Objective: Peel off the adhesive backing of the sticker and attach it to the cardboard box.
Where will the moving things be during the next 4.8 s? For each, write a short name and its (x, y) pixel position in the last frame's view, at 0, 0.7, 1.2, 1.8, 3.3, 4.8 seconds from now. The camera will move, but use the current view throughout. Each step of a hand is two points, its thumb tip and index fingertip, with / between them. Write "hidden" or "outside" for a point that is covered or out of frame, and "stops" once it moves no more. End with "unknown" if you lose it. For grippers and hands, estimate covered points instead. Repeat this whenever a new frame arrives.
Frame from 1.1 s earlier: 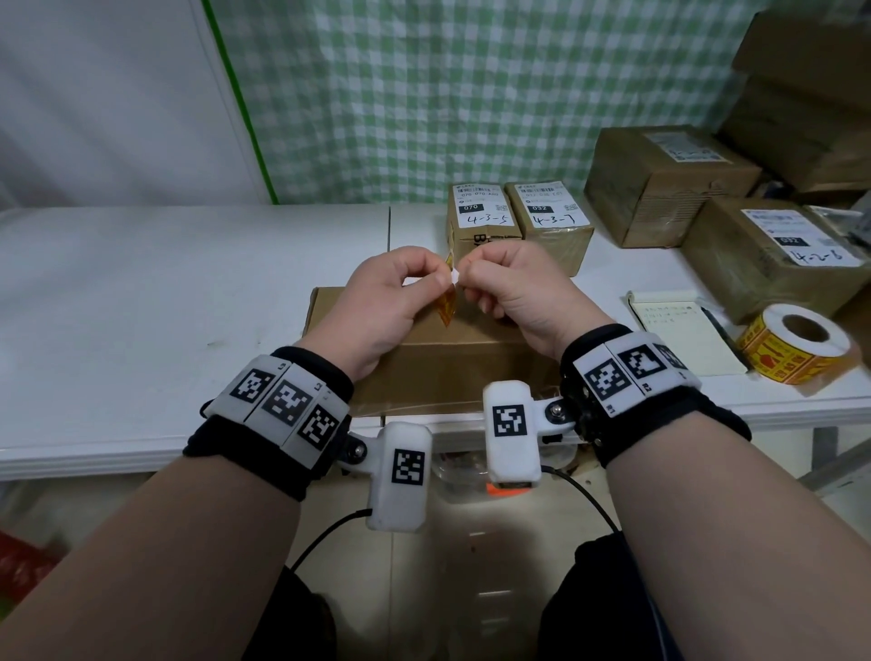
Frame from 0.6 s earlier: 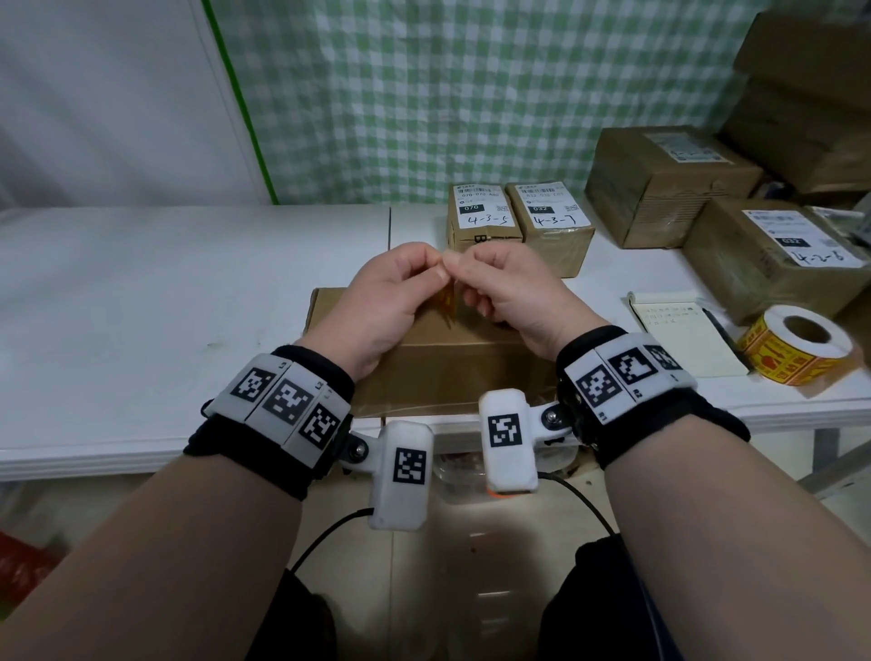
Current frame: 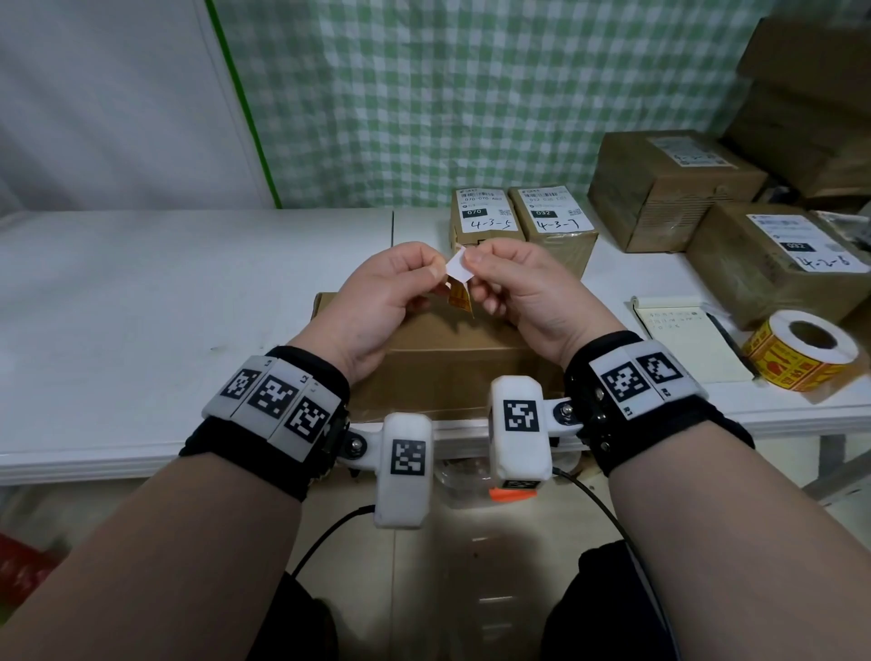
yellow and red sticker: (459, 286) (444, 270) (440, 261) (462, 285) (455, 276) (443, 273)
white sticker backing paper: (459, 266) (445, 260) (440, 257) (466, 285) (472, 275) (463, 271)
left hand: (446, 272)/(448, 281) (439, 257)/(440, 279) (427, 258)/(431, 269) (455, 247)/(472, 271) (448, 251)/(448, 274) (418, 244)/(441, 257)
right hand: (460, 255)/(476, 279) (450, 247)/(447, 270) (456, 232)/(448, 253) (452, 237)/(464, 271) (464, 240)/(459, 281) (478, 240)/(469, 256)

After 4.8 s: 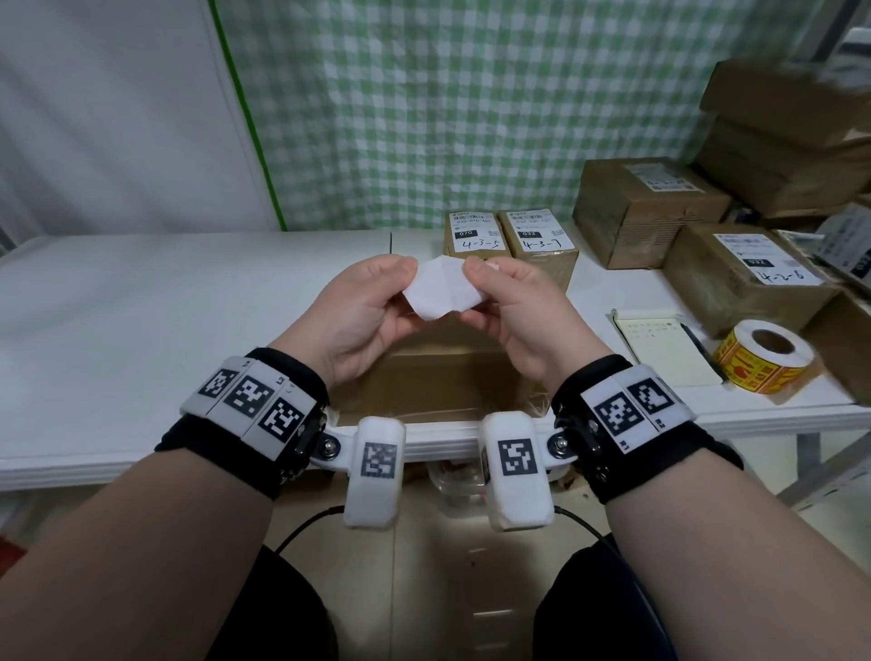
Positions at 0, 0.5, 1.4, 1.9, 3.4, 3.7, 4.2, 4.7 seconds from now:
yellow and red sticker: (435, 289) (439, 288) (440, 296) (394, 251) (463, 322) (465, 325) (443, 327) (442, 329)
white sticker backing paper: (452, 286) (461, 281) (467, 288) (540, 270) (587, 341) stops
left hand: (413, 263)/(434, 275) (423, 260)/(442, 269) (436, 270)/(430, 287) (389, 234)/(400, 243) (445, 315)/(467, 309) (444, 327)/(466, 332) (428, 342)/(400, 299) (425, 368)/(394, 296)
right hand: (465, 260)/(458, 274) (441, 278)/(458, 283) (455, 271)/(462, 278) (532, 250)/(532, 253) (468, 316)/(476, 315) (464, 317)/(475, 311) (408, 361)/(443, 297) (402, 397)/(447, 289)

